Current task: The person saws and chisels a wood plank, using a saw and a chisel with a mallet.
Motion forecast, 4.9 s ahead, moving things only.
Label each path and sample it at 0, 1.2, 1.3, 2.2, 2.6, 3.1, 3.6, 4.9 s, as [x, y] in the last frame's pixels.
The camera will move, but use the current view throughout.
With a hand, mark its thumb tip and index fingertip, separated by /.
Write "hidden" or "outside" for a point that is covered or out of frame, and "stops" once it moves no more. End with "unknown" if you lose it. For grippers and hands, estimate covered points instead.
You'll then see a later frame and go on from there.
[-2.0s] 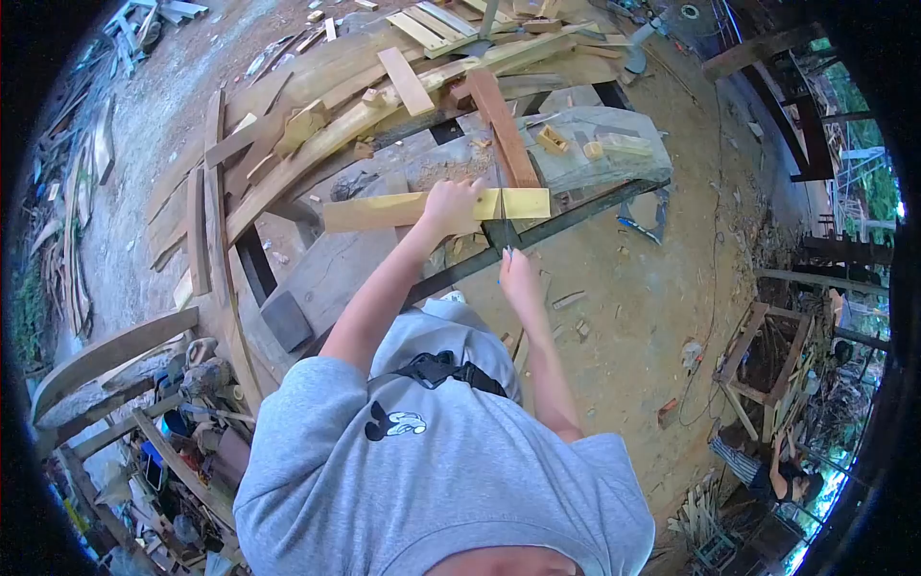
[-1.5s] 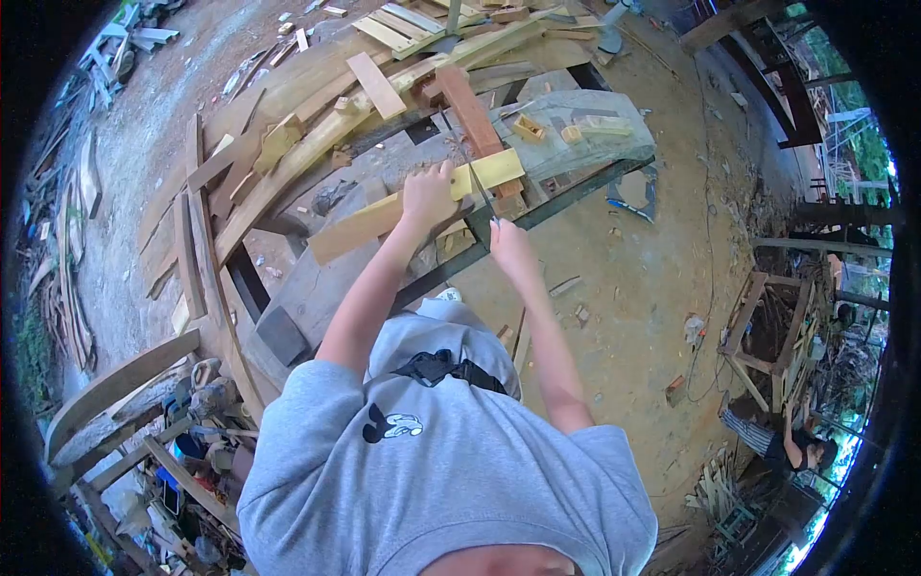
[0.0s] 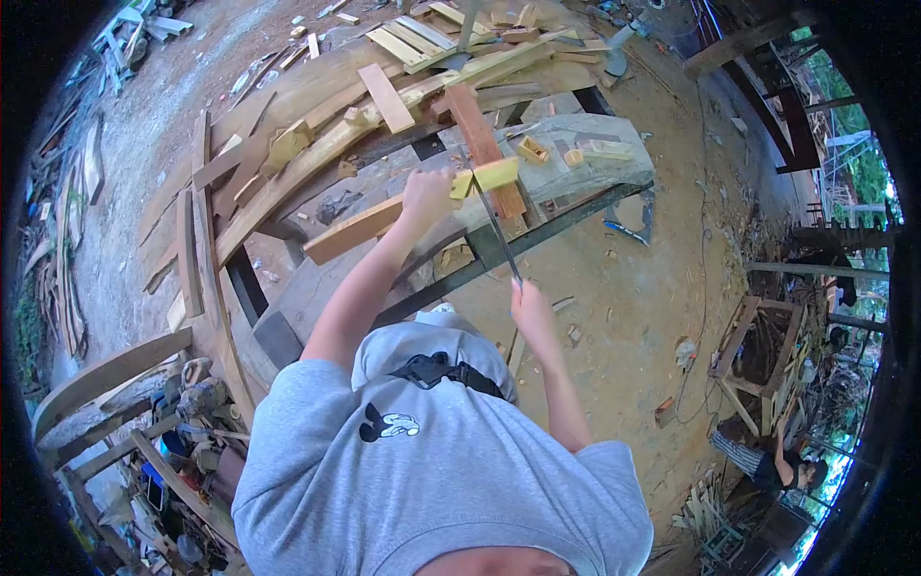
blue-handled hand saw: [502, 242] [487, 241] [483, 227] [487, 252] [489, 250] [480, 208] [480, 214] [486, 252]
left hand: [459, 203]/[446, 184] [448, 216]/[446, 185] [448, 219]/[447, 189] [397, 266]/[403, 190] [429, 232]/[426, 185] [447, 212]/[443, 185] stops
right hand: [513, 284]/[515, 293] [494, 278]/[496, 293] [489, 265]/[491, 278] [492, 291]/[491, 305] [494, 294]/[494, 307] [481, 241]/[482, 251] [482, 243]/[484, 257] [486, 285]/[486, 296]

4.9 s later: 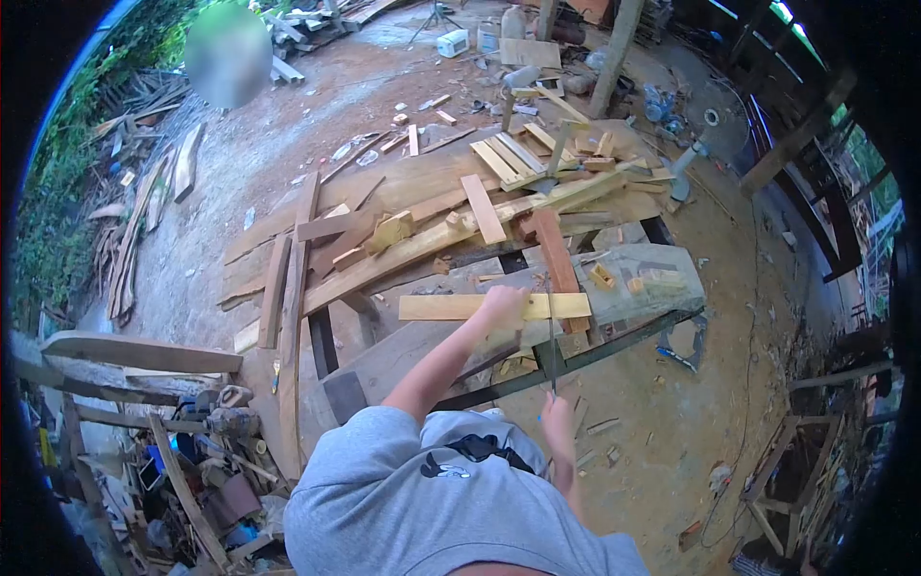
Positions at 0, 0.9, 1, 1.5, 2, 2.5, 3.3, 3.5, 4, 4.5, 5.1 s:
blue-handled hand saw: [553, 360] [548, 307] [549, 310] [549, 337] [550, 366] [548, 375] [550, 375] [551, 375] [559, 379] [574, 387] [572, 381]
right hand: [548, 388]/[546, 398] [547, 339]/[546, 351] [547, 341]/[546, 354] [547, 372]/[544, 382] [551, 406]/[547, 414] [547, 411]/[545, 419] [552, 419]/[550, 427] [552, 422]/[553, 431] [561, 423]/[564, 437] [581, 424]/[585, 440] [581, 418]/[585, 430]

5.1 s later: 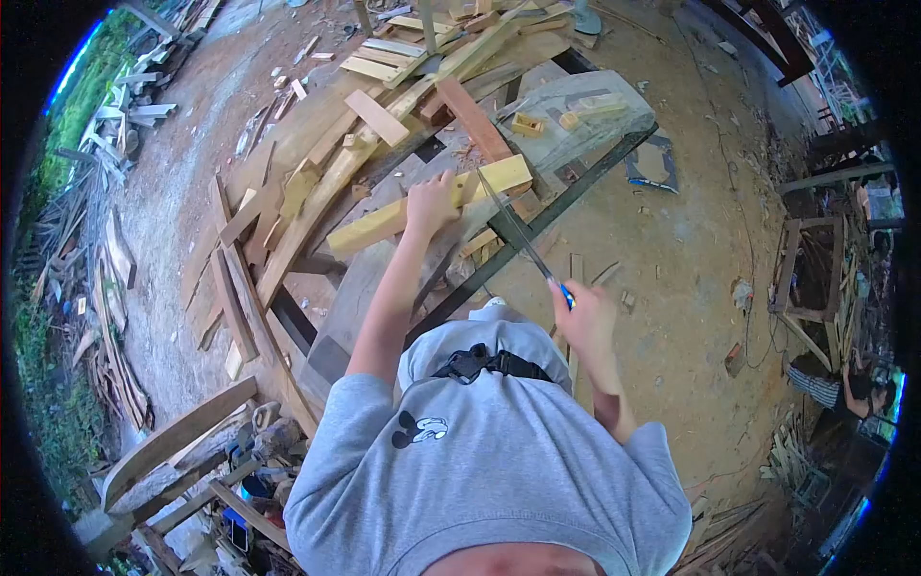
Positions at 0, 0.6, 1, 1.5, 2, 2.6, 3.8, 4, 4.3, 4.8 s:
blue-handled hand saw: [528, 246] [509, 243] [513, 243] [520, 267] [520, 265] [507, 235] [477, 194] [479, 195] [484, 217] [482, 204]
left hand: [461, 206]/[451, 176] [456, 202]/[447, 179] [454, 202]/[447, 182] [455, 213]/[449, 182] [460, 205]/[452, 179] [457, 203]/[448, 181] [495, 182]/[505, 186] [499, 195]/[510, 201] [495, 217]/[507, 226] [498, 207]/[508, 214]
right hand: [555, 284]/[568, 295] [528, 287]/[533, 284] [535, 283]/[539, 284] [537, 317]/[543, 315] [535, 311]/[547, 310] [523, 276]/[527, 279] [500, 261]/[483, 275] [492, 267]/[479, 284] [488, 289]/[472, 306] [488, 280]/[475, 300]

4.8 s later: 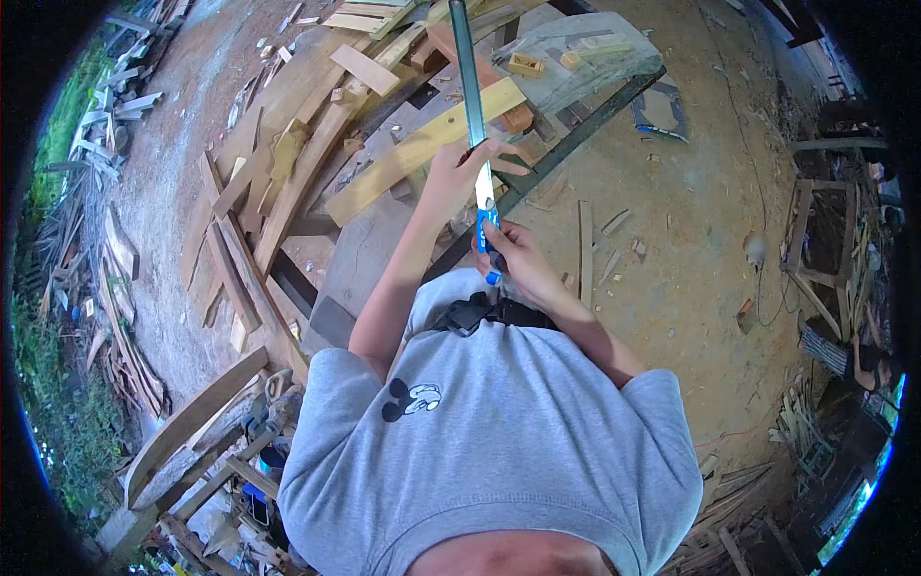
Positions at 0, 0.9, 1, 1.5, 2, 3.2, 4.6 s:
blue-handled hand saw: [478, 141] [508, 127] [512, 124] [520, 131] [545, 135] [563, 120] [499, 150]
left hand: [495, 143]/[508, 152] [523, 142]/[534, 144] [525, 144]/[535, 152] [499, 172]/[496, 162] [503, 212]/[502, 205] [505, 214]/[505, 182] [450, 144]/[436, 117]
right hand: [489, 223]/[476, 245] [484, 219]/[469, 237] [487, 217]/[470, 235] [501, 209]/[488, 228] [519, 187]/[497, 170] [532, 172]/[504, 155] [517, 185]/[524, 192]

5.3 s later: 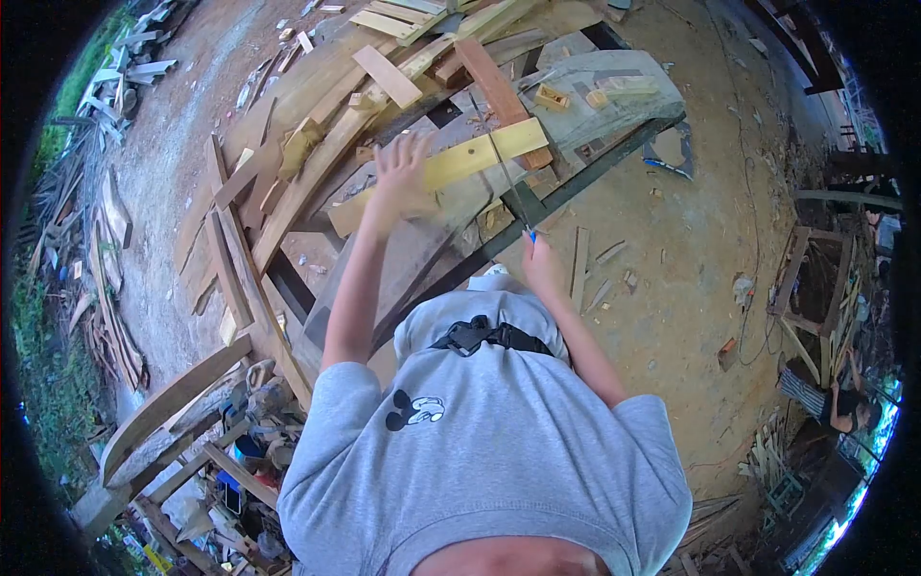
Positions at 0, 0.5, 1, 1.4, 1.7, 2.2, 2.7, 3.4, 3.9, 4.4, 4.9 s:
blue-handled hand saw: [515, 196] [515, 192] [522, 217] [498, 155] [531, 231] [529, 225] [503, 162] [501, 157] [511, 171] [510, 162] [508, 153]
left hand: [435, 208]/[426, 137] [427, 221]/[418, 158] [470, 169]/[458, 145] [471, 170]/[460, 145] [467, 169]/[460, 145] [473, 173]/[459, 143] [471, 170]/[459, 147] [465, 157]/[457, 148] [474, 161]/[461, 151] stops
right hand: [526, 235]/[530, 246] [526, 234]/[527, 245] [533, 257]/[535, 268] [511, 197]/[514, 207] [540, 274]/[544, 288] [539, 273]/[544, 286] [511, 199]/[516, 211] [509, 198]/[514, 212] [518, 217]/[521, 226] [518, 204]/[524, 218] [519, 200]/[525, 213]

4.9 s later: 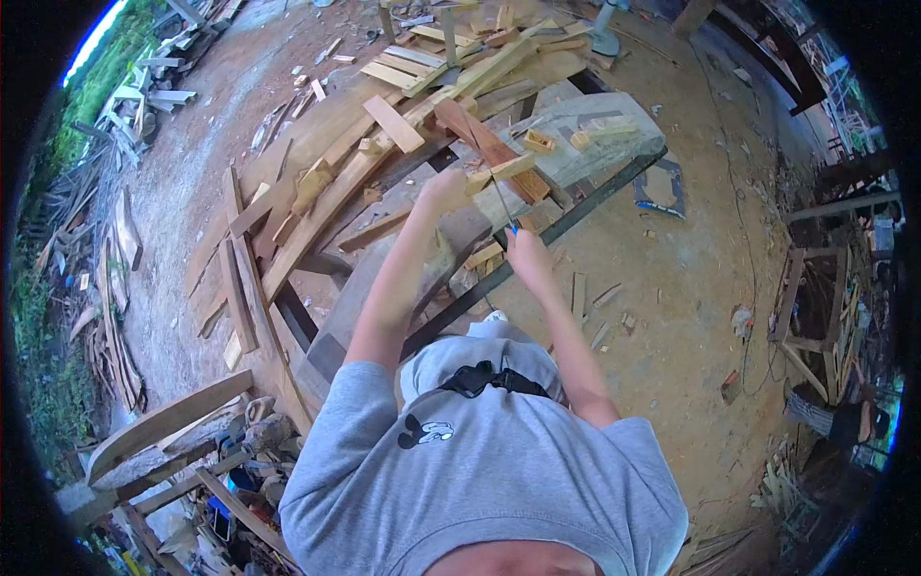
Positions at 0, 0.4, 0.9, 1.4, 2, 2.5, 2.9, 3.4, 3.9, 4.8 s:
blue-handled hand saw: [498, 190] [515, 245] [492, 199] [500, 222] [494, 208] [504, 222] [503, 249] [519, 248] stops
left hand: [470, 201]/[458, 192] [468, 212]/[459, 182] [471, 222]/[462, 192] [472, 219]/[461, 186] [470, 219]/[459, 191] [454, 209]/[449, 201] [460, 224]/[455, 201] [457, 212]/[453, 205] [471, 216]/[461, 194] [472, 220]/[461, 200]
right hand: [508, 232]/[515, 245] [527, 286]/[530, 300] [504, 236]/[510, 249] [509, 261]/[513, 272] [502, 249]/[507, 258] [503, 254]/[514, 266] [507, 287]/[518, 294] [524, 287]/[529, 295] [524, 290]/[530, 305] [517, 291]/[521, 305]

